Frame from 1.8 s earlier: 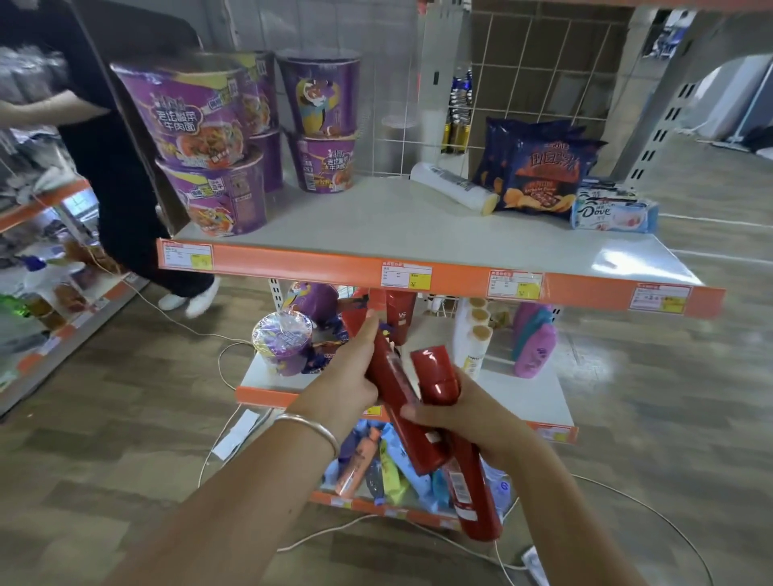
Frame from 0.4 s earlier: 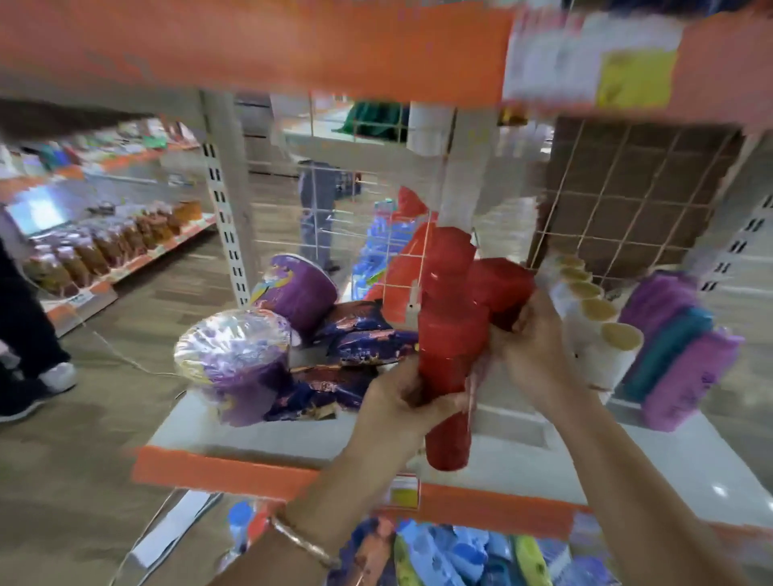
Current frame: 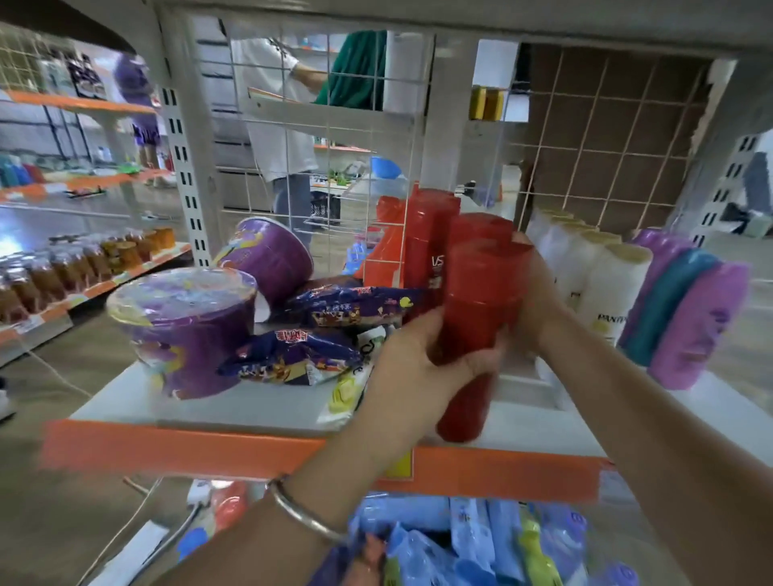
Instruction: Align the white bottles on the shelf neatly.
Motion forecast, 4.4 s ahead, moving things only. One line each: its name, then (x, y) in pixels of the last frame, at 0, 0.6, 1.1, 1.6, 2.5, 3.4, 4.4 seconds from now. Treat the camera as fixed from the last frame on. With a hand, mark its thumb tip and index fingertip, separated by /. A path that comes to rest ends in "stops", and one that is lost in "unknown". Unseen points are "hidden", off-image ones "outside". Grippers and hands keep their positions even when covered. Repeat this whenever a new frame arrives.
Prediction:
red shampoo bottle: (476, 341) (404, 330) (384, 325) (384, 327) (382, 330) (393, 327) (390, 327)
red shampoo bottle: (476, 239) (444, 288) (419, 269) (445, 288) (425, 290) (428, 286) (430, 271)
left hand: (501, 357)/(495, 322) (425, 327)/(426, 300) (404, 324)/(404, 295) (401, 327)/(400, 294) (400, 335)/(398, 301) (416, 330)/(396, 290) (351, 246)/(416, 263)
right hand: (482, 267)/(491, 257) (418, 278)/(435, 241) (388, 267)/(405, 237) (427, 267)/(448, 234) (411, 299)/(420, 271) (396, 321)/(410, 286) (377, 319)/(433, 265)

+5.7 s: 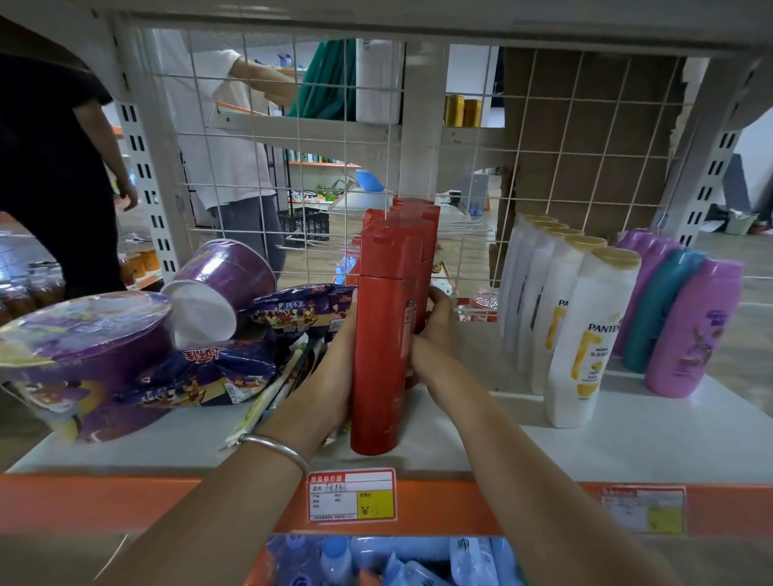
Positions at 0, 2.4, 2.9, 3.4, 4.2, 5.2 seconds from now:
red shampoo bottle: (384, 341) hidden hidden (380, 352) (418, 339) (407, 324)
red shampoo bottle: (422, 288) hidden (425, 298) (410, 225) stops
right hand: (380, 318)/(418, 282) (440, 282)/(427, 280) (405, 316)/(420, 297) (328, 420)/(392, 338) (363, 378)/(412, 345) (365, 382)/(407, 353)

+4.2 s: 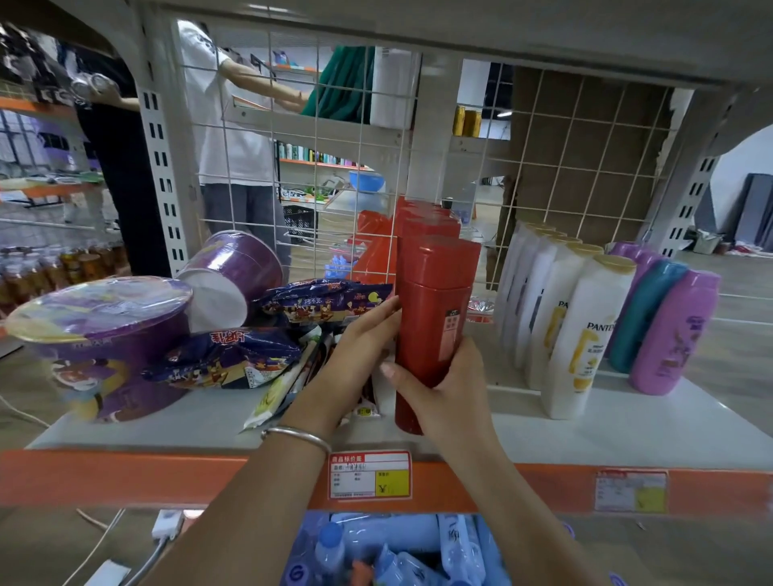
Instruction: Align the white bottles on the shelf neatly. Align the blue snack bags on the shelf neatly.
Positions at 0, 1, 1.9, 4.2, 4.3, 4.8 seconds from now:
red shampoo bottle: (430, 332) (421, 318) (433, 306) stops
blue snack bag: (226, 359) (226, 359) (264, 351) hidden hidden outside
left hand: (404, 310)/(413, 300) (393, 293)/(428, 303) (257, 380)/(260, 311) unknown
right hand: (381, 366)/(428, 337) (380, 371)/(417, 346) (390, 373)/(379, 355) unknown

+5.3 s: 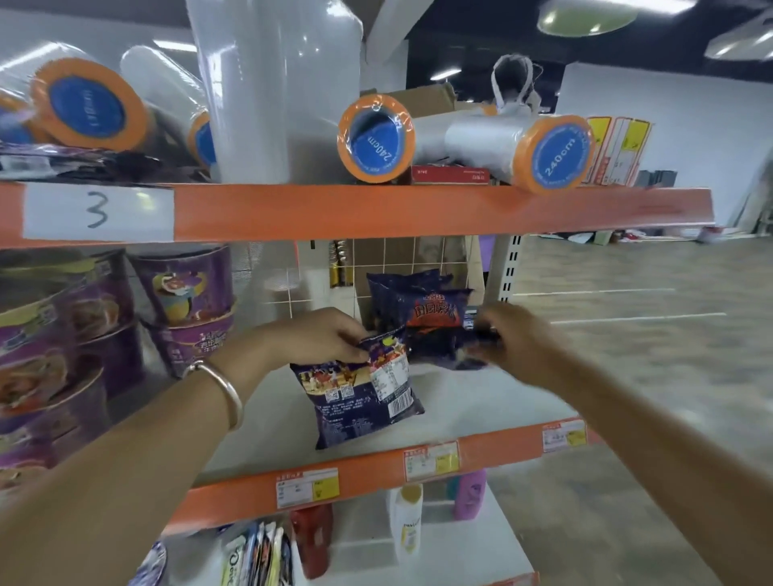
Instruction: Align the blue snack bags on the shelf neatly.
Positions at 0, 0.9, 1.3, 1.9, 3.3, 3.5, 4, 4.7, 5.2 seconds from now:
blue snack bag: (359, 389) (356, 398) (357, 397) (486, 380) (454, 358) (447, 337) stops
blue snack bag: (444, 344) (471, 356) (439, 342) (436, 312) stops
left hand: (369, 357)/(375, 364) (385, 354)/(386, 362) (386, 354)/(397, 358) (490, 376)/(504, 366) (366, 408)/(369, 382) (320, 479)/(333, 465) outside outside/(121, 579) (72, 579)/(80, 547)
right hand: (460, 349)/(476, 341) (467, 348)/(462, 339) (435, 339)/(456, 325) (484, 331)/(471, 347) (474, 357)/(501, 336) (482, 396)/(509, 369) outside/(435, 573) (227, 568)/(224, 581) (233, 510)/(243, 517)

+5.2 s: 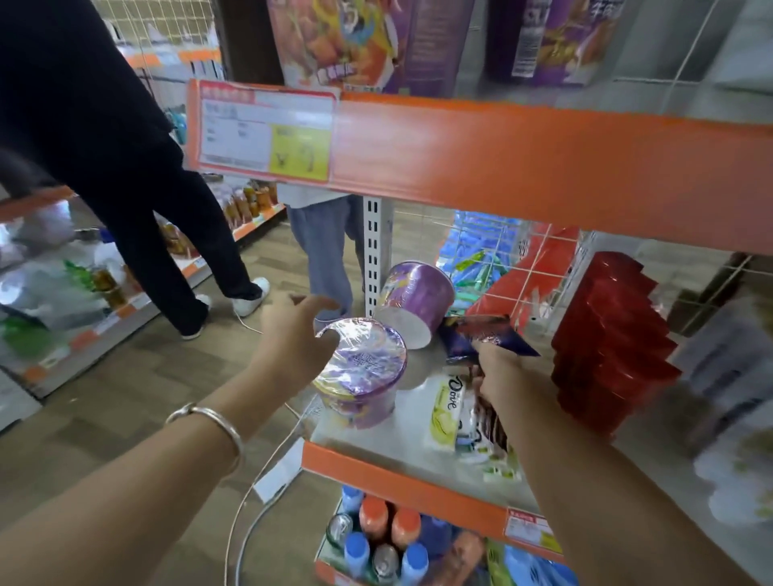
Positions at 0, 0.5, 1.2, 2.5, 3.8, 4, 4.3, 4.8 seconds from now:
blue snack bag: (483, 337) (512, 364) hidden outside outside outside stops
left hand: (328, 324)/(335, 297) (396, 367)/(404, 347) unknown
right hand: (469, 341)/(471, 356) (519, 390)/(538, 423) unknown

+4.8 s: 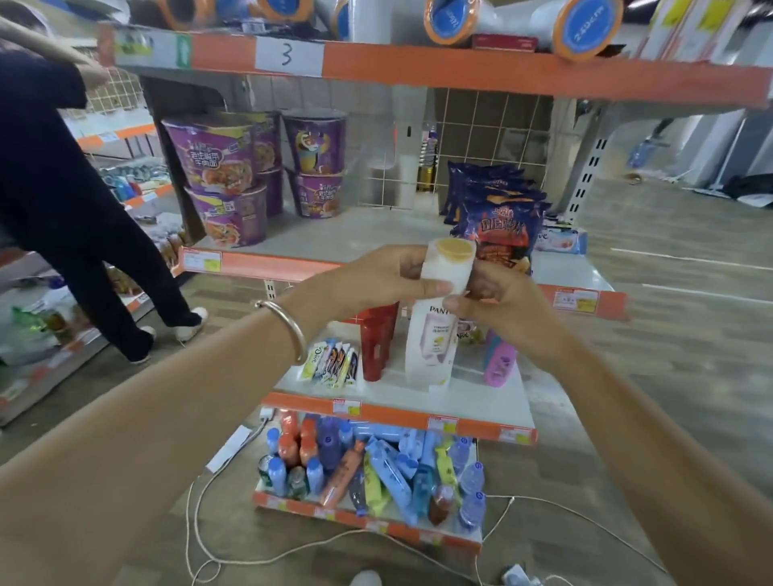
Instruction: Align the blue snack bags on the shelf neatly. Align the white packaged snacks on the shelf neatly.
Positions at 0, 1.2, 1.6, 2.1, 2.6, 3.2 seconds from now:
white shampoo bottle with gold cap: (438, 314) (448, 373) (443, 371) (445, 370) (443, 378) (443, 378)
left hand: (442, 294)/(456, 271) (448, 370)/(442, 363) (444, 364)/(439, 358) (442, 373)/(433, 359) (346, 403)/(339, 383) (284, 408)/(286, 390)
right hand: (443, 302)/(438, 274) (444, 373)/(451, 361) (441, 367)/(446, 356) (441, 373)/(452, 361) (430, 430)/(423, 428) (345, 390)/(344, 393)

